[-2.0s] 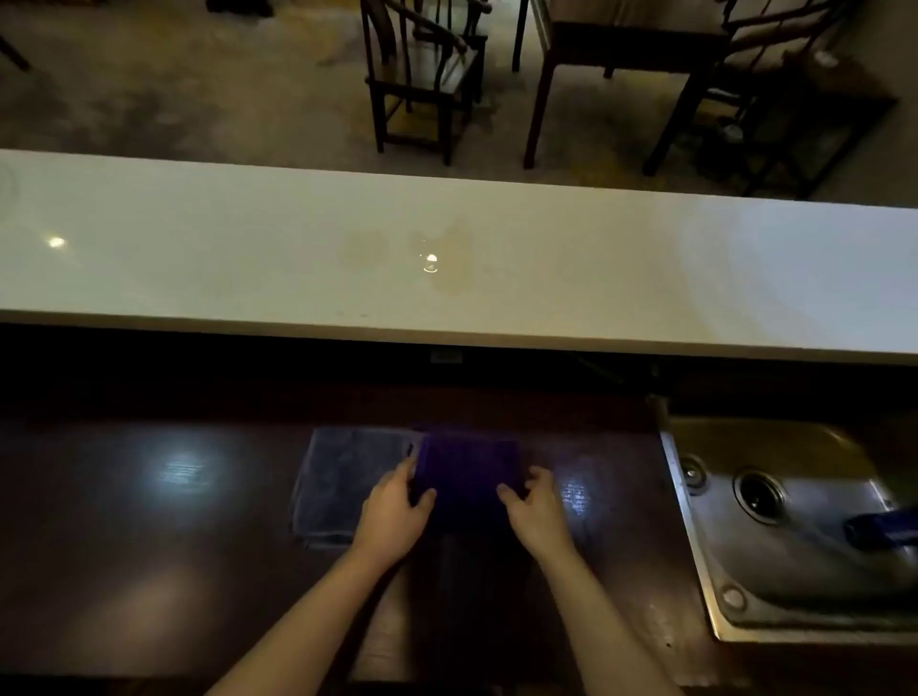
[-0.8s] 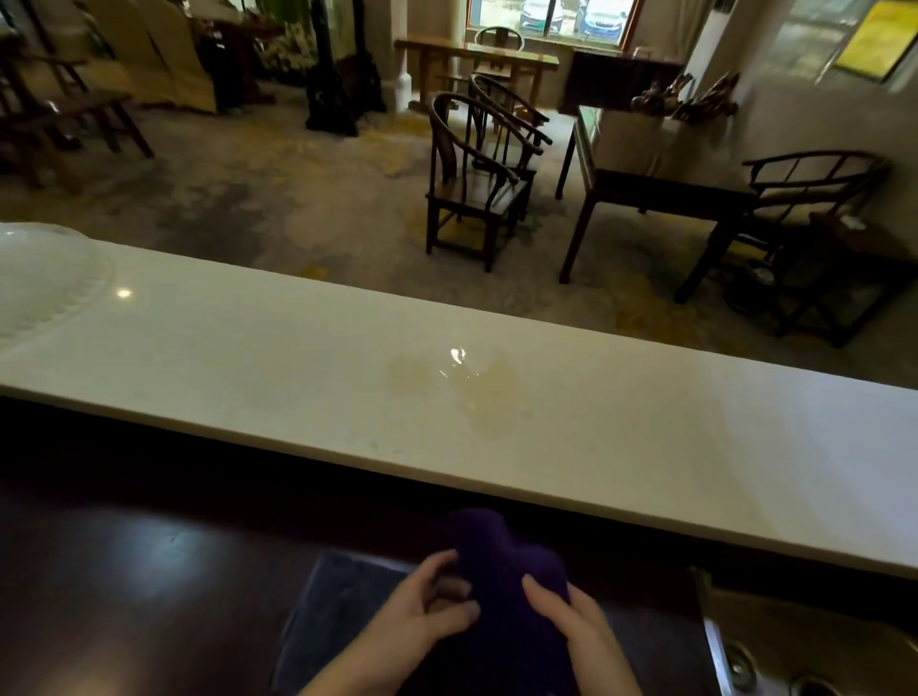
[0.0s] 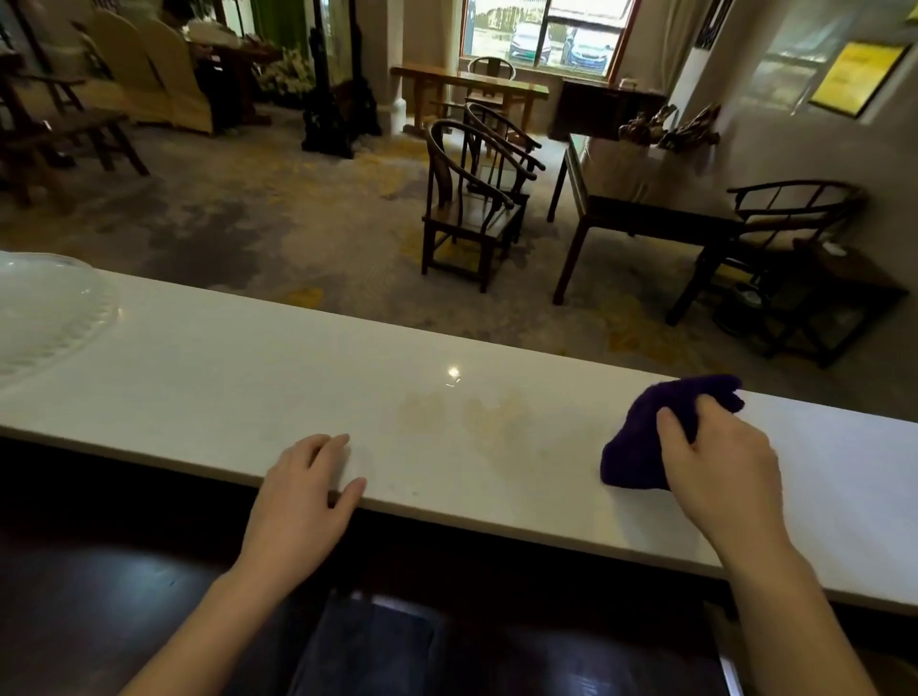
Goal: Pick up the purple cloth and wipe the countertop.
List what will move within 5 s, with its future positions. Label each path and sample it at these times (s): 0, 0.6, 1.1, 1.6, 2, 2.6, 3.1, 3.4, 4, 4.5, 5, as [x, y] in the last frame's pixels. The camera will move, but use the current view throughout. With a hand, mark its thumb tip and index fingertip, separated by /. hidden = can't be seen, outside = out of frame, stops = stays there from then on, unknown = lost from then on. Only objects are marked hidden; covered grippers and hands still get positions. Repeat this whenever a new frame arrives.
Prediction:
purple cloth: [657, 431] [576, 447] [392, 436] [418, 426] [570, 416] [491, 388] [376, 414] [416, 435] [574, 405] [423, 397] [378, 423]
left hand: [360, 483]/[344, 446] [351, 487]/[338, 463] [332, 508]/[323, 463] [339, 504]/[320, 466] [343, 494]/[322, 465] stops
right hand: [662, 418]/[671, 415] [541, 464]/[544, 460] [334, 457]/[366, 438] [393, 445]/[405, 408] [548, 425]/[560, 402] [463, 391]/[475, 372] [350, 443]/[355, 416] [399, 469]/[401, 437] [551, 413]/[558, 395] [398, 414]/[398, 391] [351, 464]/[371, 430]

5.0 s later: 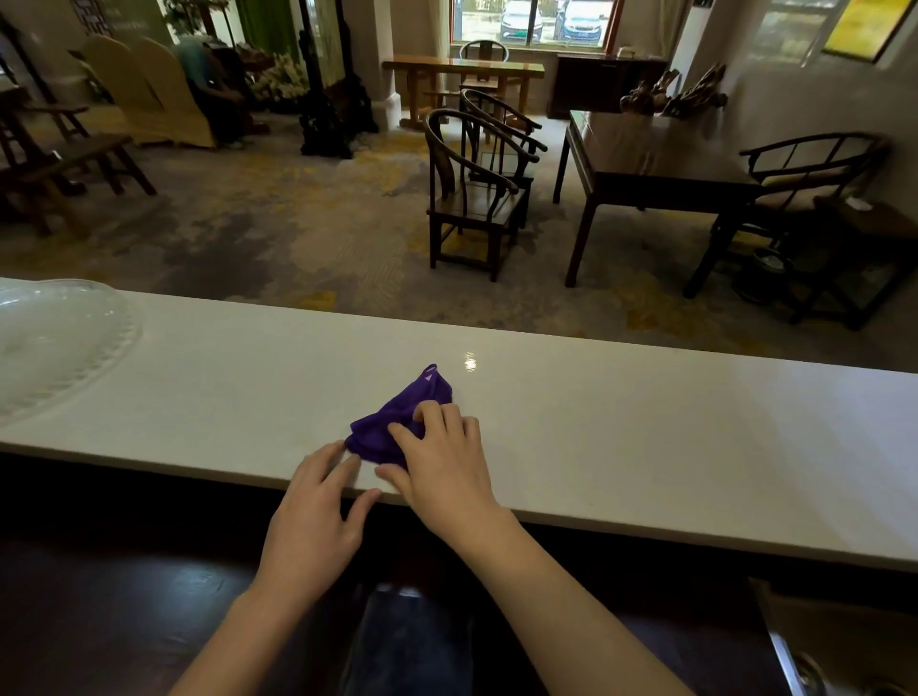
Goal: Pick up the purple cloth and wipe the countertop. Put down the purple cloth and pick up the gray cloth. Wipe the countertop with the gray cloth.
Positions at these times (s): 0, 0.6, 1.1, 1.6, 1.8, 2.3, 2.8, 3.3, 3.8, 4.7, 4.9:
purple cloth: [404, 419] [417, 410] [484, 511] [576, 676] outside outside outside stops
gray cloth: [412, 644] [412, 644] [412, 644] [412, 644] [412, 644] [412, 644] [418, 670] [412, 675] [434, 642] [713, 448] [707, 441]
left hand: [374, 496]/[359, 462] [378, 479]/[364, 441] [429, 452]/[450, 439] [525, 595]/[522, 568] [527, 645]/[514, 604] outside/[511, 619] [381, 674]/[354, 634] [382, 664]/[359, 674] [392, 640]/[399, 631] [370, 477]/[363, 460] [360, 496]/[346, 475]
right hand: [381, 462]/[397, 427] [449, 387]/[434, 405] [542, 427]/[491, 434] [606, 615]/[601, 576] [603, 668]/[600, 626] outside/[607, 662] [473, 664]/[494, 622] [417, 650]/[448, 647] [440, 630]/[428, 622] [740, 429]/[745, 414] [687, 471]/[701, 430]

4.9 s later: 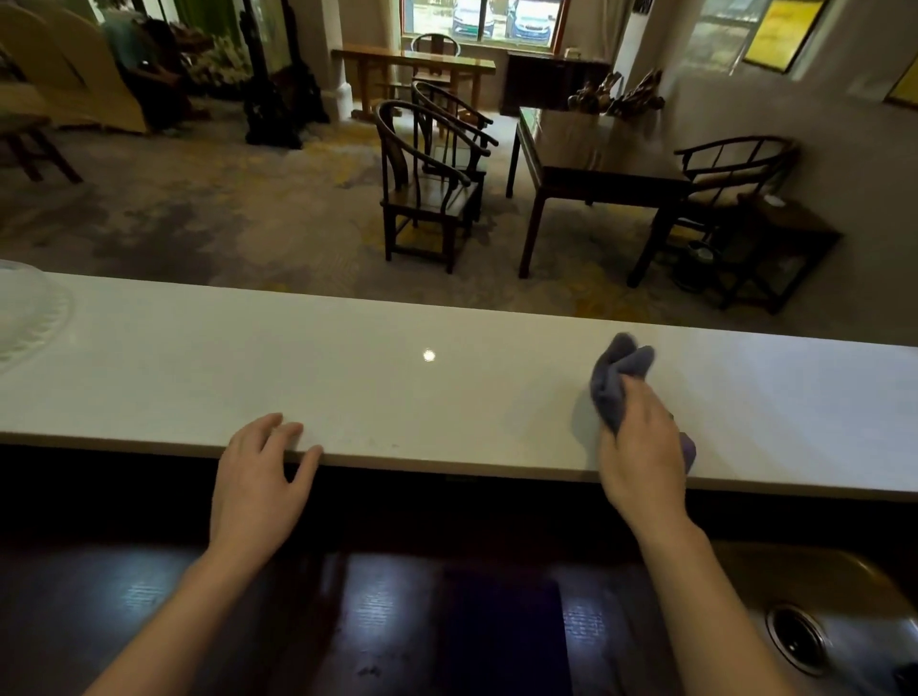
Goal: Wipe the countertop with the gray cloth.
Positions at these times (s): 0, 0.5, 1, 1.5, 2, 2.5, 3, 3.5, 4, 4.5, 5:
gray cloth: [625, 395] [508, 427] [376, 419] [426, 404] [598, 374] [503, 352] [334, 393] [493, 343] [495, 355] [354, 402] [496, 408]
left hand: [310, 458]/[296, 440] [314, 457]/[296, 438] [296, 476]/[284, 433] [310, 463]/[286, 437] [315, 452]/[288, 439] [315, 452]/[287, 444] [309, 464]/[288, 440] [317, 449]/[290, 444] [315, 451]/[290, 447] [316, 450]/[290, 449] [312, 461]/[287, 443]
right hand: [605, 417]/[616, 381] [449, 445]/[467, 396] [300, 454]/[320, 404] [412, 434]/[391, 397] [568, 377]/[574, 358] [453, 345]/[459, 340] [296, 418]/[295, 397] [480, 365]/[468, 332] [446, 355]/[457, 341] [324, 440]/[315, 414] [465, 434]/[466, 402]

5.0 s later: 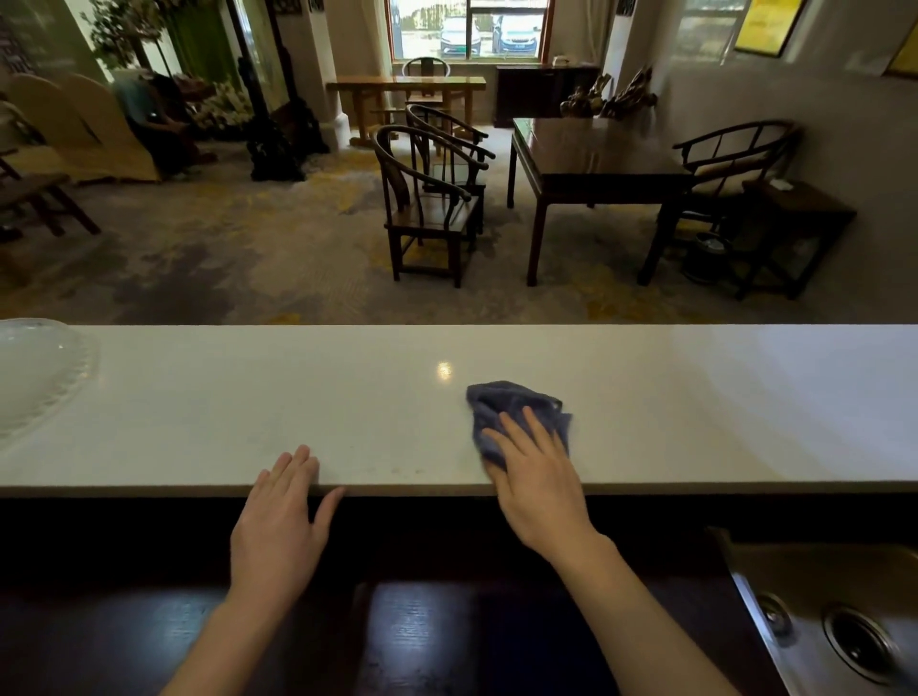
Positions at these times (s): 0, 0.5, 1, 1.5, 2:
gray cloth: [518, 425] [502, 445] [457, 563] [411, 671] [413, 676]
left hand: [338, 494]/[312, 477] [376, 461]/[360, 422] [404, 523]/[421, 508] [371, 642]/[375, 646] [382, 673]/[358, 637]
right hand: [489, 454]/[486, 421] [555, 401]/[512, 397] [527, 468]/[470, 476] [448, 646]/[448, 643] [446, 658]/[461, 645]

